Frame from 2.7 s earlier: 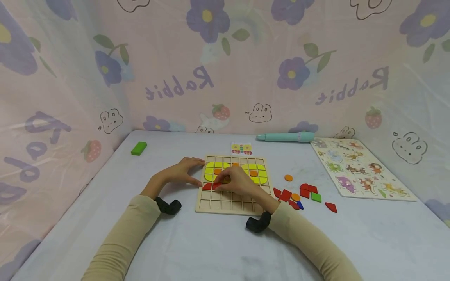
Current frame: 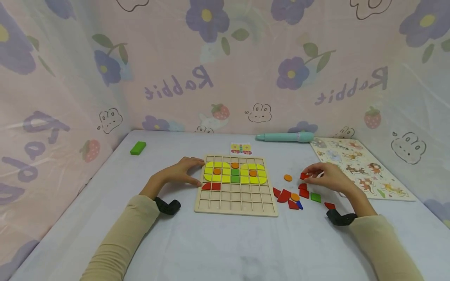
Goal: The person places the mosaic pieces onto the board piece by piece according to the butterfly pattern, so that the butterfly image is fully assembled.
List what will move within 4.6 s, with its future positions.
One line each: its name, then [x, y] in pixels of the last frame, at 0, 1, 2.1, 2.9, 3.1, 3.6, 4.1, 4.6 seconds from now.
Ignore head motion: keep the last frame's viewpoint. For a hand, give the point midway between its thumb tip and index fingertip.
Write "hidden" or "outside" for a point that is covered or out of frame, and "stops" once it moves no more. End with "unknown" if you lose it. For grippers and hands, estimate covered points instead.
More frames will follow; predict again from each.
red square tile: [304, 176] [227, 181] [226, 187] stops
green square tile: [316, 197] [316, 197] [316, 197] [316, 197] [316, 197] [316, 197] [283, 180] [239, 181]
right hand: [306, 178] [228, 184] [235, 183] [316, 191] [319, 198] [319, 199] [284, 182] [242, 184]

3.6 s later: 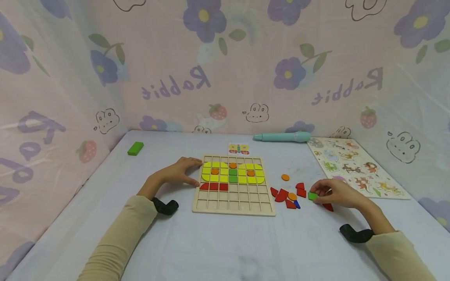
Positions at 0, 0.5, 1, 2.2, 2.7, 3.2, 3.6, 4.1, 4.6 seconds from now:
green square tile: [313, 196] [280, 179] [237, 181] [233, 187] stops
right hand: [316, 198] [281, 181] [240, 184] [234, 188] [234, 189] [234, 189] [249, 179] [299, 187] [304, 194]

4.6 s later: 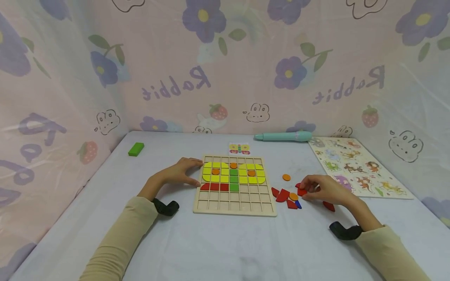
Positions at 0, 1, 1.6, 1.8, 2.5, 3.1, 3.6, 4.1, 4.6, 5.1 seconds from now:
red square tile: [302, 192] [250, 184] [245, 187] stops
red square tile: [285, 194] [285, 194] [285, 194] [285, 194] [285, 194] [284, 192] [285, 192] [286, 190] [259, 185] [255, 188]
right hand: [305, 194] [251, 186] [245, 188] [245, 189] [273, 183] [287, 194] [288, 193] [288, 191] [260, 187] [255, 190]

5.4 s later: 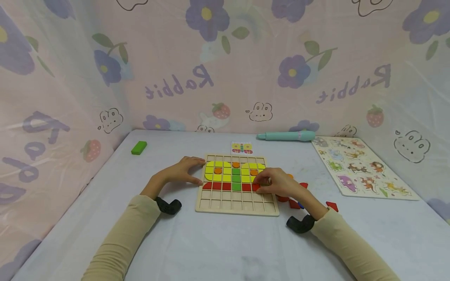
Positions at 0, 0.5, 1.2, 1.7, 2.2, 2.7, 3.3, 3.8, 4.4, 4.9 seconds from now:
red quarter-circle tile: [304, 185] [304, 185] [302, 184] [282, 183] [266, 187] stops
red quarter-circle tile: [277, 192] [277, 192] [277, 192] [277, 192] [277, 192] [277, 192] [277, 192] [278, 190] [275, 188] [267, 197]
right hand: [257, 189] [285, 175] [305, 187] [284, 187] [267, 191] [267, 189] [273, 188] [280, 191] [277, 190] [268, 198]

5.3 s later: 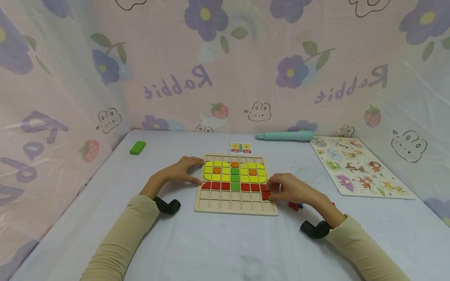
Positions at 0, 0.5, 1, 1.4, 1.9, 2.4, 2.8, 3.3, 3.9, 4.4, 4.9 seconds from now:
orange round tile: [296, 196] [296, 196] [296, 196] [296, 196] [296, 196] [297, 195] [277, 188] [258, 195] stops
right hand: [269, 196] [266, 197] [267, 197] [275, 188] [298, 196] [299, 197] [278, 190] [259, 197] [257, 197] [285, 179] [304, 189]

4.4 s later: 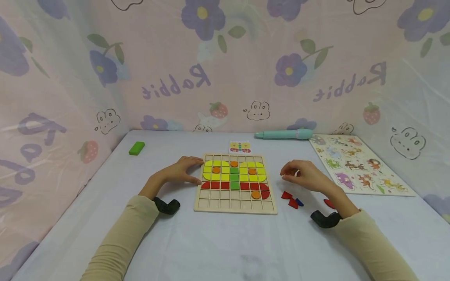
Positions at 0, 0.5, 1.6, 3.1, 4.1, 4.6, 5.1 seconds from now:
red quarter-circle tile: [329, 203] [329, 203] [326, 203] [255, 192] [246, 193] stops
right hand: [285, 178] [303, 188] [329, 204] [255, 195] [247, 197] [247, 197] [257, 188]

